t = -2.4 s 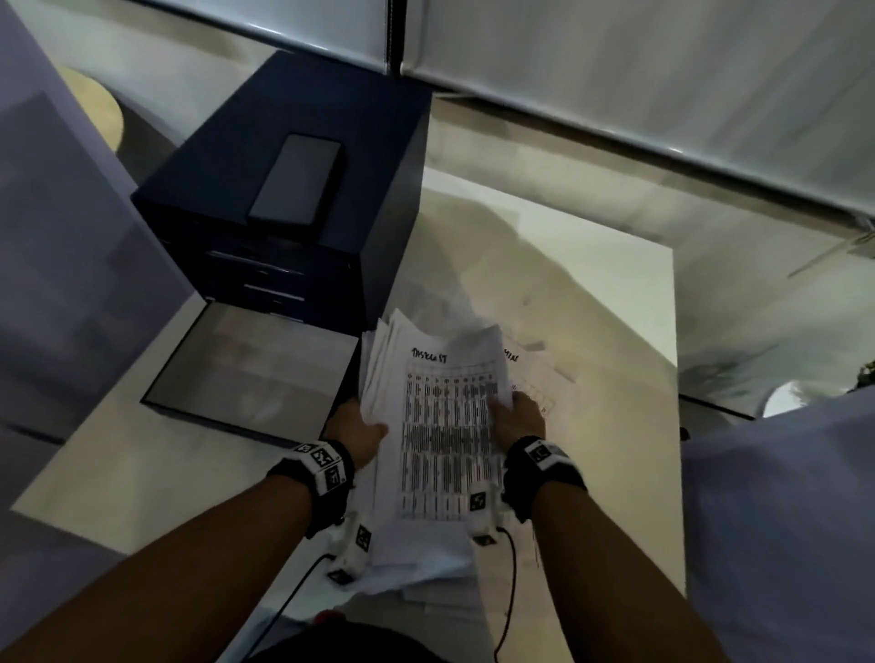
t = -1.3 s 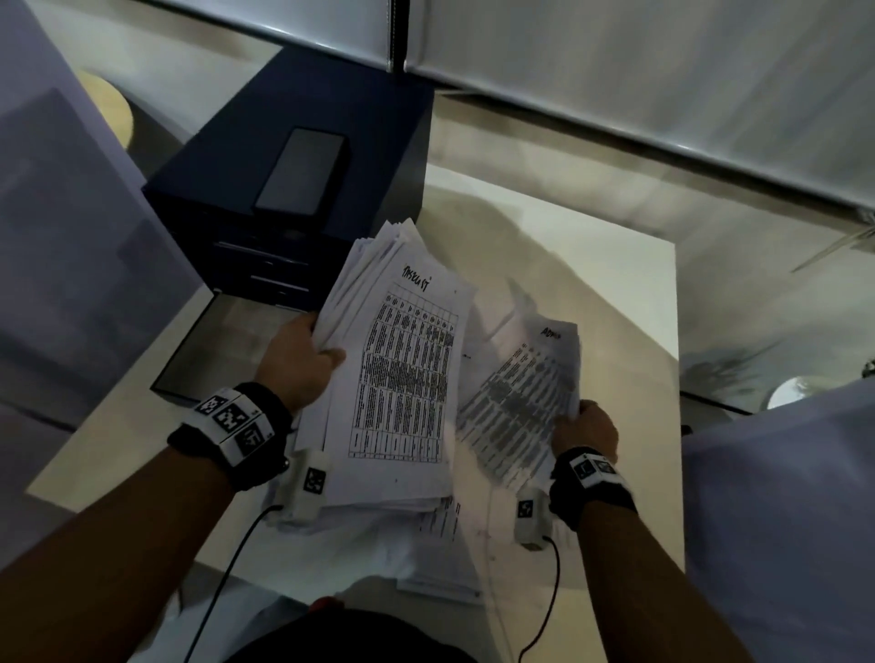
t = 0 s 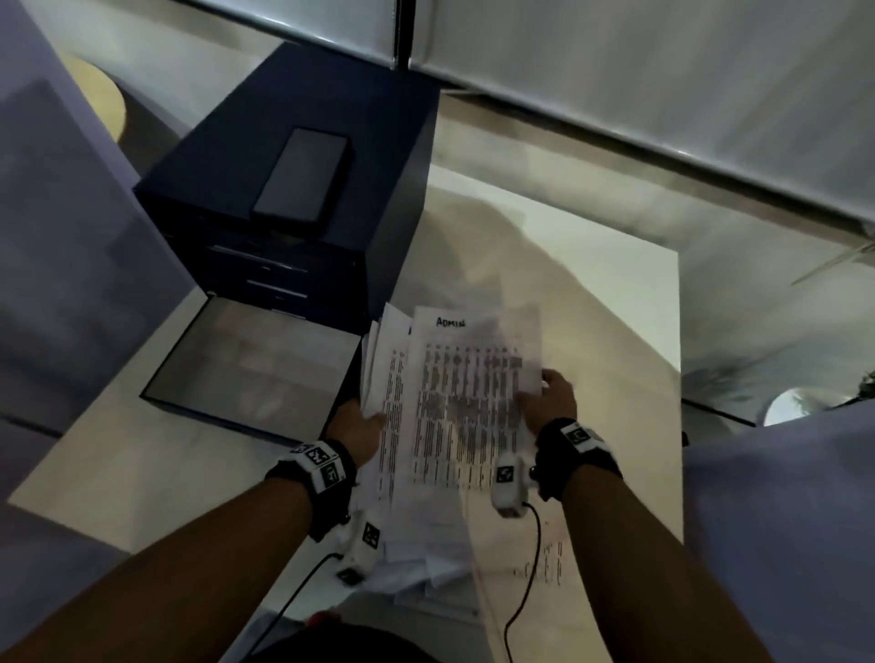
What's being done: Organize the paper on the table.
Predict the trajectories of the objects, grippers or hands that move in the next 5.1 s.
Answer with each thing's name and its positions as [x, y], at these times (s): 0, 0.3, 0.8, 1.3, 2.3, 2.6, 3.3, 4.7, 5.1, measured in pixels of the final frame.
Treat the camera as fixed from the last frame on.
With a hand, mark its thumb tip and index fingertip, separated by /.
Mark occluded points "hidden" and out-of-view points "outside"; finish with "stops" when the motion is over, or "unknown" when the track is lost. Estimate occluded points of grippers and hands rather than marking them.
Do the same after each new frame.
thick stack of printed papers: [396, 424] [430, 428] [462, 351] [466, 353] [384, 308] [420, 383] [392, 413] [417, 410] [413, 414]
printed sheets headed Admin: [468, 410] [434, 421] [462, 358] [463, 363] [386, 320] [421, 387] hidden hidden hidden
printed sheets headed Task List: hidden [511, 528] [511, 528] [511, 528] [500, 483] [598, 412] [469, 439] [426, 419] [423, 423]
printed sheets headed TASKLIST in capitals: hidden hidden hidden hidden hidden [501, 545] hidden [593, 385] [551, 413]
left hand: [383, 413]/[372, 405] [401, 410]/[380, 405] [411, 386]/[404, 351] [421, 384]/[410, 341] [337, 317]/[327, 323] [384, 375]/[381, 376] [381, 402]/[370, 401] [380, 392]/[376, 367] [381, 397]/[373, 371]
right hand: [517, 394]/[531, 377] [502, 434]/[516, 400] [497, 395]/[525, 371] [493, 388]/[526, 356] [532, 466]/[547, 469] [620, 399]/[640, 402] [527, 417]/[558, 406] [616, 387]/[636, 397] [566, 434]/[602, 436]

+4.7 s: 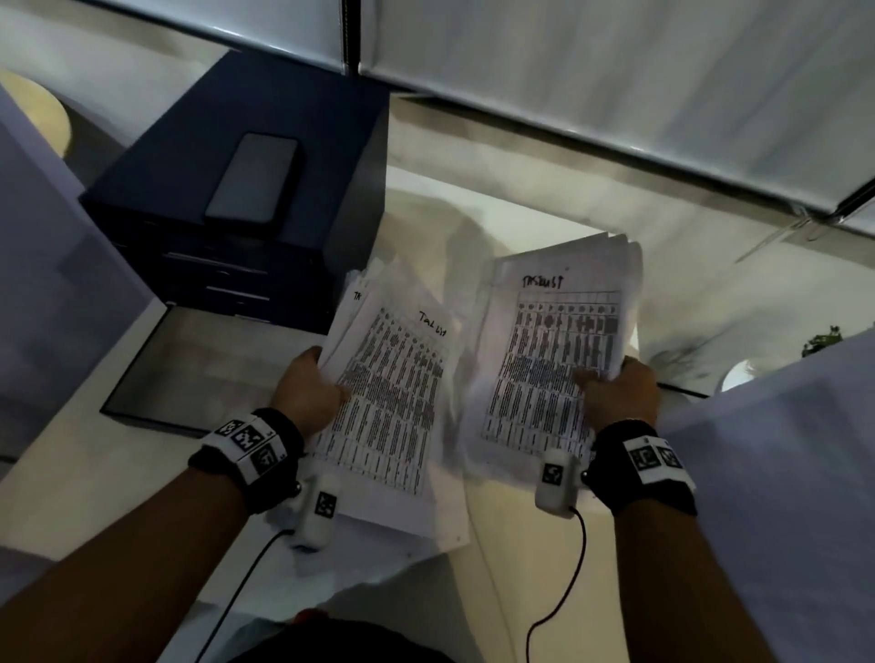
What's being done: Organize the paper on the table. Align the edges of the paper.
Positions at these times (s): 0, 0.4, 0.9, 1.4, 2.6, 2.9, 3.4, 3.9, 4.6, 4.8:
thick stack of printed papers: [387, 403] [384, 408] [383, 408] [372, 415] [392, 424] [446, 324] [456, 337] stops
printed sheets headed Task List: [390, 403] [388, 409] [386, 408] [373, 412] hidden hidden hidden hidden hidden hidden
printed sheets headed TASKLIST in capitals: [550, 362] [518, 396] [520, 372] [489, 349] [391, 436] [440, 349] hidden hidden hidden hidden
left hand: [349, 388]/[343, 365] [351, 393]/[341, 369] [348, 393]/[337, 373] [351, 408]/[333, 385] [360, 402]/[347, 360] [382, 344]/[378, 304] [396, 323]/[394, 286] [407, 337]/[387, 289] [403, 313]/[404, 297] [406, 288]/[390, 265]
right hand: [575, 366]/[595, 374] [535, 417]/[569, 417] [549, 378]/[570, 369] [542, 361]/[548, 342] [442, 429]/[480, 411] [493, 368]/[506, 359] [512, 362]/[529, 345] [587, 307]/[589, 299] [512, 342]/[541, 316] [524, 343]/[561, 312]

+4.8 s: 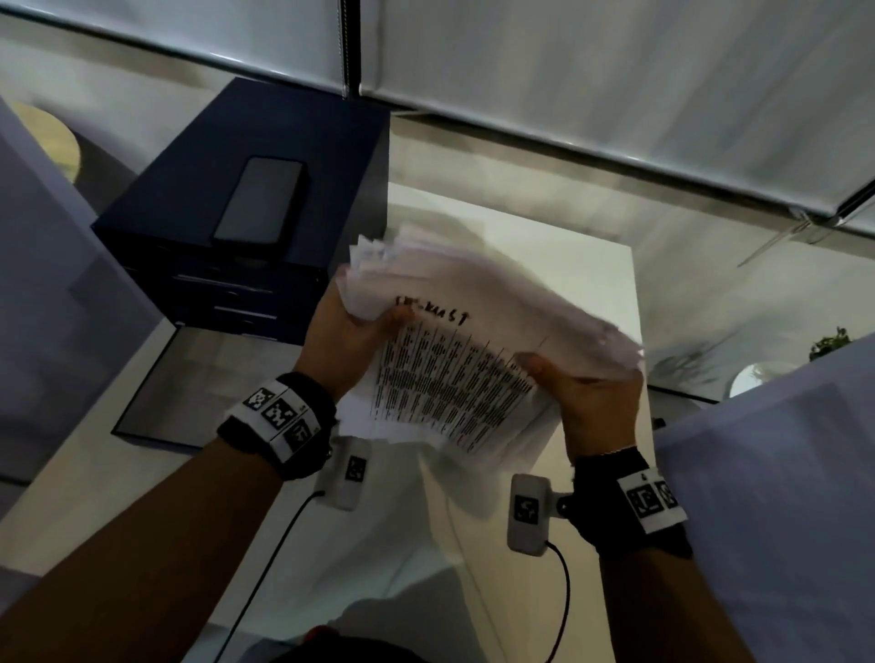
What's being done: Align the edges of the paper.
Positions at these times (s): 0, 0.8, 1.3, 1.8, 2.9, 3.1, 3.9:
thick stack of printed papers: [465, 355] [457, 369] [458, 364] [460, 368] [435, 413] [431, 440] [423, 447]
left hand: [411, 304]/[394, 282] [405, 289]/[365, 268] [394, 269]/[377, 269] [413, 335]/[404, 303] [405, 358]/[383, 363] [390, 383]/[358, 396] [363, 415]/[354, 422]
right hand: [528, 355]/[564, 323] [508, 362]/[538, 334] [544, 336]/[547, 325] [526, 357]/[559, 323] [519, 435]/[515, 441] [518, 466]/[518, 468] [498, 466]/[486, 478]

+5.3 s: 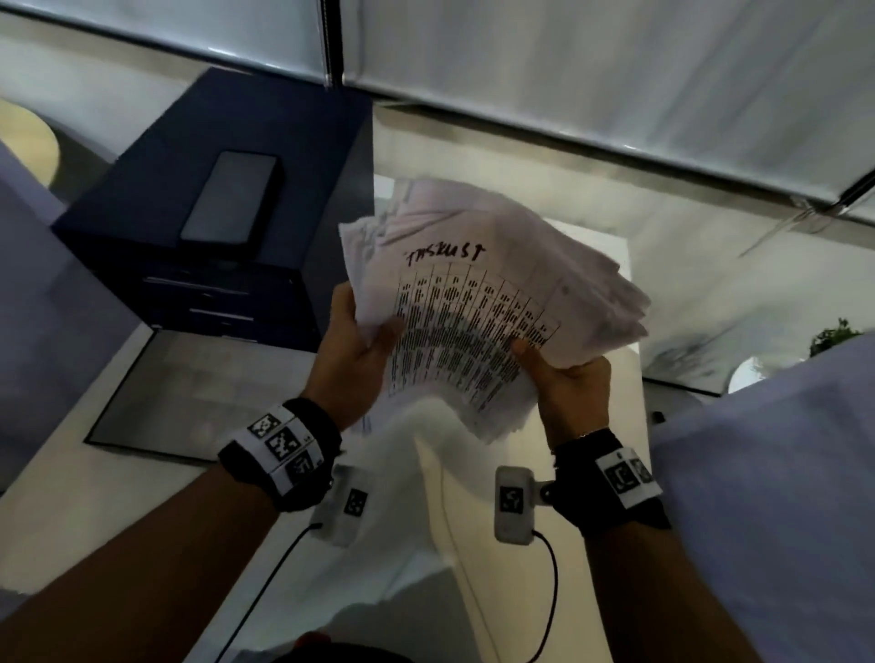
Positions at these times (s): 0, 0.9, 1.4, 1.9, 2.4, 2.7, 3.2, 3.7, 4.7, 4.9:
thick stack of printed papers: [472, 308] [453, 351] [455, 354] [442, 360] [443, 355] [442, 354] [440, 353] [440, 353] [449, 370] [450, 362]
left hand: [399, 319]/[381, 289] [390, 288]/[372, 276] [405, 281]/[378, 265] [387, 281]/[356, 269] [369, 253]/[361, 263] [363, 249]/[354, 255] [375, 258]/[354, 254] [364, 256]/[353, 250] [396, 261]/[365, 256] [380, 254]/[366, 250]
right hand: [515, 347]/[530, 330] [573, 316]/[567, 309] [507, 361]/[525, 333] [491, 364]/[526, 328] [517, 323]/[539, 307] [545, 322]/[537, 311] [529, 310]/[554, 296] [528, 326]/[574, 297] [528, 324]/[555, 315] [537, 324]/[554, 312]

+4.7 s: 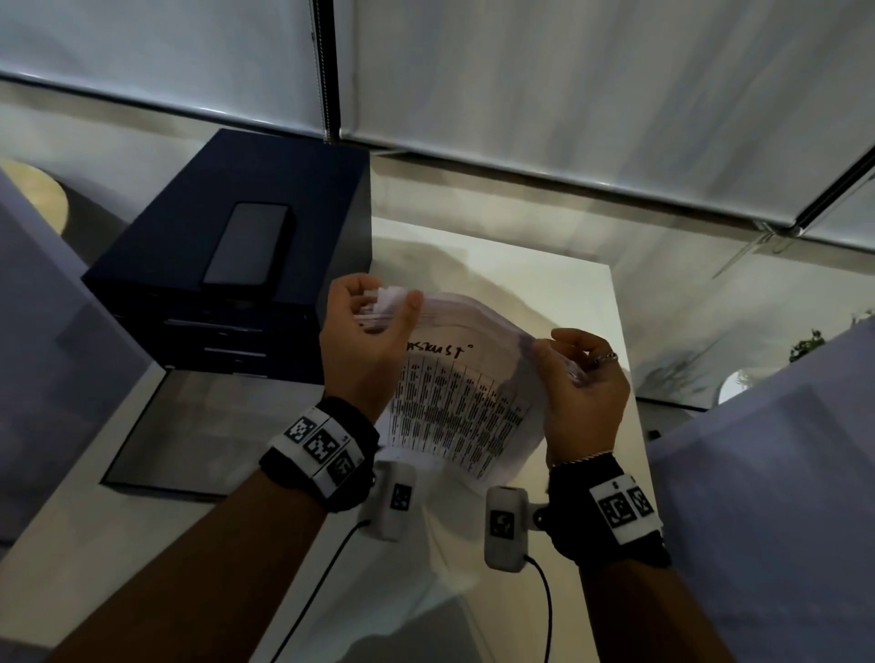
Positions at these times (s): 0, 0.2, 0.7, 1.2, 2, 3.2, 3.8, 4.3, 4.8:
left hand: [411, 293]/[381, 290] [395, 287]/[381, 285] [380, 285]/[375, 282] [418, 335]/[398, 321] [373, 291]/[367, 292] [415, 308]/[396, 306] [370, 294]/[376, 302] [417, 364]/[404, 335] [404, 296]/[398, 312]
right hand: [531, 344]/[554, 335] [539, 344]/[553, 333] [505, 373]/[540, 340] [509, 390]/[538, 349] [545, 347]/[552, 340] [567, 337]/[561, 330] [501, 384]/[517, 359] [534, 358]/[551, 350] [581, 355]/[567, 328]

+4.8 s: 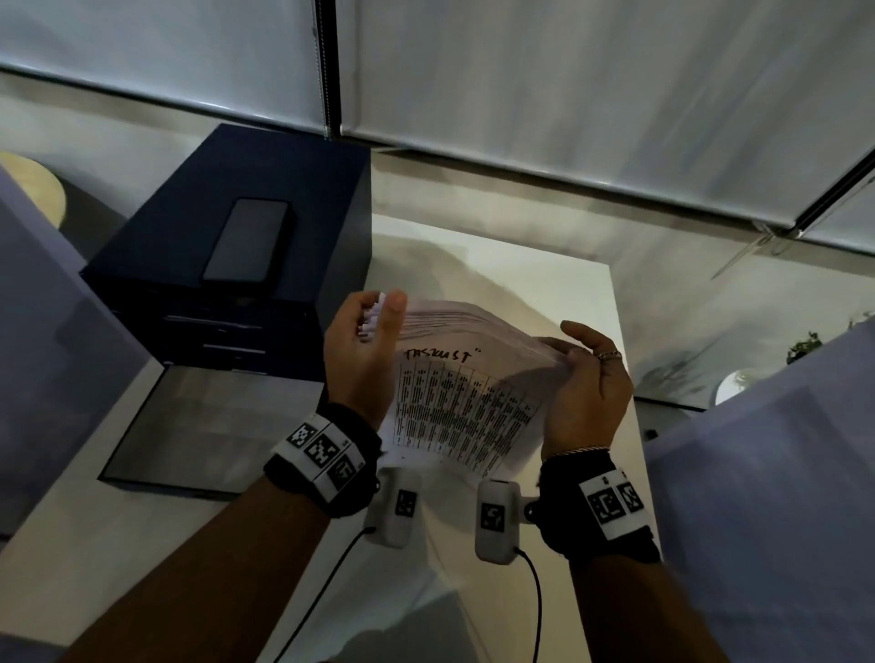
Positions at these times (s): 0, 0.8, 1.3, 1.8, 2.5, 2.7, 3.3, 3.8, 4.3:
left hand: [404, 295]/[397, 311] [427, 323]/[390, 267] [430, 365]/[409, 324] [385, 289]/[390, 296] [388, 288]/[396, 292] [426, 333]/[391, 283] [424, 397]/[417, 348] [411, 395]/[404, 349] [414, 385]/[402, 365]
right hand: [580, 356]/[566, 328] [528, 369]/[543, 365] [525, 383]/[551, 359] [511, 386]/[554, 339] [516, 385]/[544, 353] [529, 377]/[539, 367] [506, 390]/[545, 360] [509, 399]/[556, 350] [494, 405]/[512, 385]

